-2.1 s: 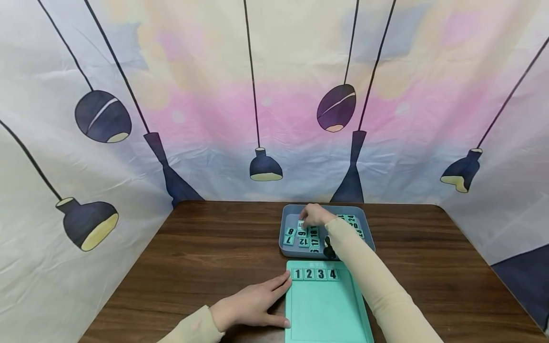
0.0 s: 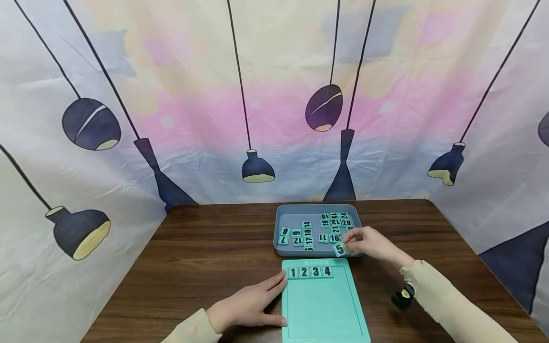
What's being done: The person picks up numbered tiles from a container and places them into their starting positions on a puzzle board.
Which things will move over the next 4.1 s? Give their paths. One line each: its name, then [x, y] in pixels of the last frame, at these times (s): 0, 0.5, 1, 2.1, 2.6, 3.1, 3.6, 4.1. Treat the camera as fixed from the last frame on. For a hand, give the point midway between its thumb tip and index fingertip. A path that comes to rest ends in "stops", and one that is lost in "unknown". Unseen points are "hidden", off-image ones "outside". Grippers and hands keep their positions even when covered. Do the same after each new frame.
green number 5 tile: [339, 250] [339, 263] [338, 266] [339, 270] stops
right hand: [337, 246] [335, 260] [335, 264] [335, 269] [333, 257] [316, 219] [295, 210] [288, 227]

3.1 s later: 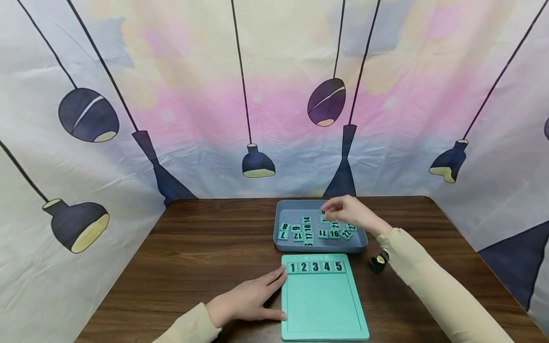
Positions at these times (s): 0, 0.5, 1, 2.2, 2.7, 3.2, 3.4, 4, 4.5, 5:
green number 6 tile: [296, 229] [296, 229] [296, 229] [297, 228] [300, 216] [303, 240] [305, 257] [304, 288] [301, 287] [299, 285]
right hand: [316, 215] [296, 206] [288, 222] [290, 227] [293, 214] [292, 235] [293, 253] [289, 284] [289, 283] [295, 288]

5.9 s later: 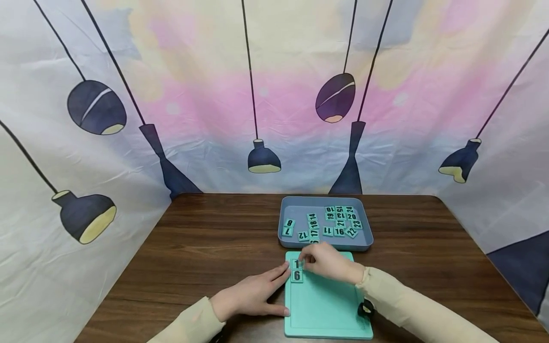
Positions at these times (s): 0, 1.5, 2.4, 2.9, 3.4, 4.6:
green number 7 tile: [287, 232] [287, 232] [288, 234] [293, 232] [304, 231] [318, 261]
right hand: [293, 264] [278, 227] [280, 241] [282, 239] [294, 232] [311, 255]

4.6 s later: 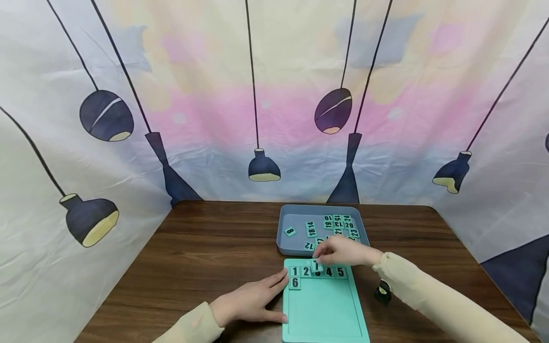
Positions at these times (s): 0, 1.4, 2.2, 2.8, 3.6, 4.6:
green number 7 tile: [317, 266] [308, 282] stops
right hand: [309, 261] [301, 287] [304, 259] [297, 211] [282, 213] [279, 236]

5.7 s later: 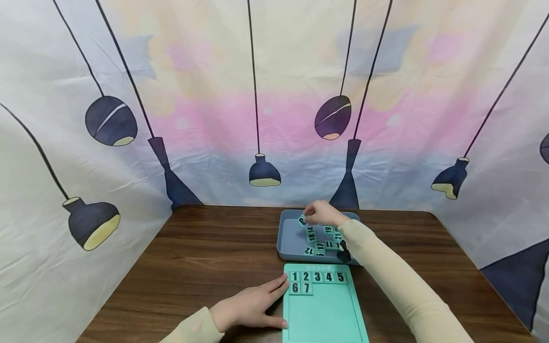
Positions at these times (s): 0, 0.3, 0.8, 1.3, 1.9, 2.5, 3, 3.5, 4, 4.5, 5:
green number 8 tile: [303, 220] [308, 227] [314, 240] [323, 267] [324, 285] [322, 290] [321, 289] [319, 287] stops
green number 17 tile: [320, 247] [320, 247] [320, 247] [320, 247] [320, 247] [320, 247] [320, 247] [320, 247] [320, 247] [319, 240] [318, 235]
right hand: [296, 218] [303, 223] [311, 238] [319, 265] [319, 281] [311, 285] [311, 295] [311, 294] [310, 270] [313, 247] [302, 249]

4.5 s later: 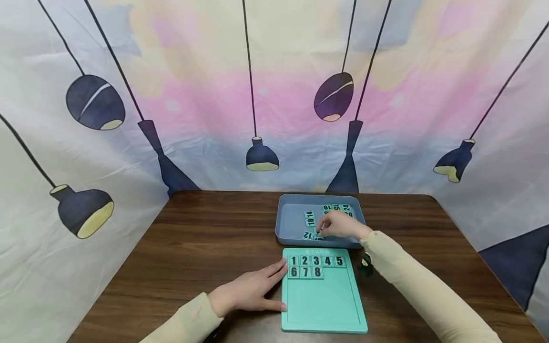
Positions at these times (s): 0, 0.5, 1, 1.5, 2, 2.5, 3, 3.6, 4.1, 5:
green number 9 tile: [318, 239] [318, 239] [318, 239] [318, 239] [318, 239] [312, 219] [313, 219] [315, 219] [325, 228] [335, 258]
green number 17 tile: [318, 226] [317, 221] [317, 216] [320, 216] hidden hidden hidden hidden [321, 216] [321, 216]
right hand: [312, 233] [301, 235] [308, 220] [314, 216] [305, 224] [303, 230] [303, 229] [308, 225] [320, 236] [326, 273]

